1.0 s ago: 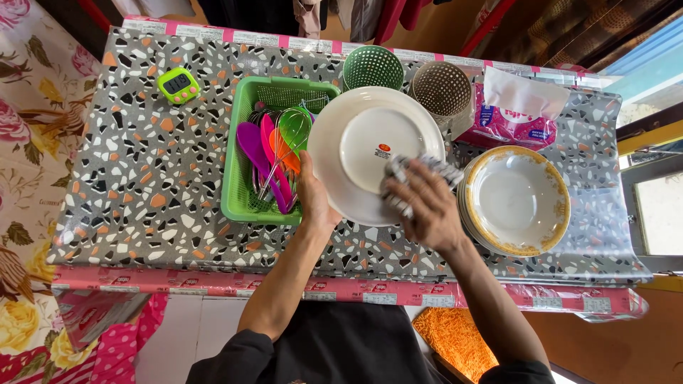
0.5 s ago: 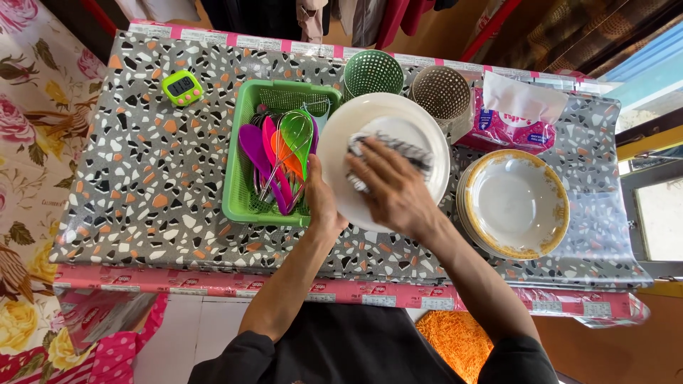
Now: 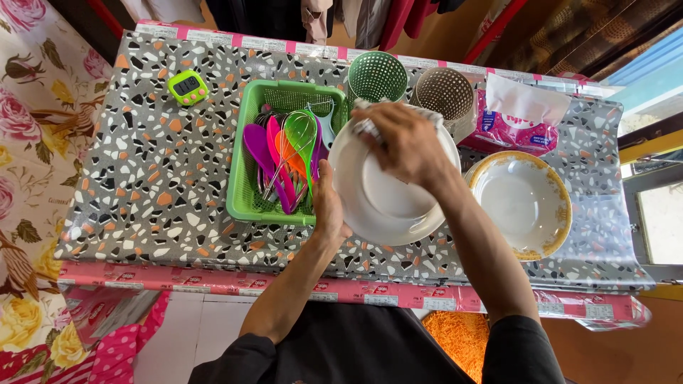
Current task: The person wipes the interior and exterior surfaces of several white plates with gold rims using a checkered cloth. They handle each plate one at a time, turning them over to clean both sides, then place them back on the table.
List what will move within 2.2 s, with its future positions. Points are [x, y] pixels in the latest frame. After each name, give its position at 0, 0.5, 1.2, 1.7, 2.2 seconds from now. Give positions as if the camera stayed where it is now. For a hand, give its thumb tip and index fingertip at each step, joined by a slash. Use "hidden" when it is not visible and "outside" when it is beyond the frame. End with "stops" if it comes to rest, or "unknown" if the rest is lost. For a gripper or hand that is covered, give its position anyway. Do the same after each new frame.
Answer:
white plate: [394, 176] [375, 159] [383, 161] [386, 168] [395, 178]
black and white checkered cloth: [395, 121] [441, 156] [378, 201] [400, 157] [371, 147]
left hand: [318, 156]/[345, 165] [300, 152]/[322, 150] [315, 153]/[336, 156] [315, 158]/[341, 159] [322, 165]/[344, 173]
right hand: [364, 135]/[355, 118] [439, 159]/[436, 136] [363, 228]/[347, 219] [372, 174]/[366, 150] [347, 157]/[341, 143]

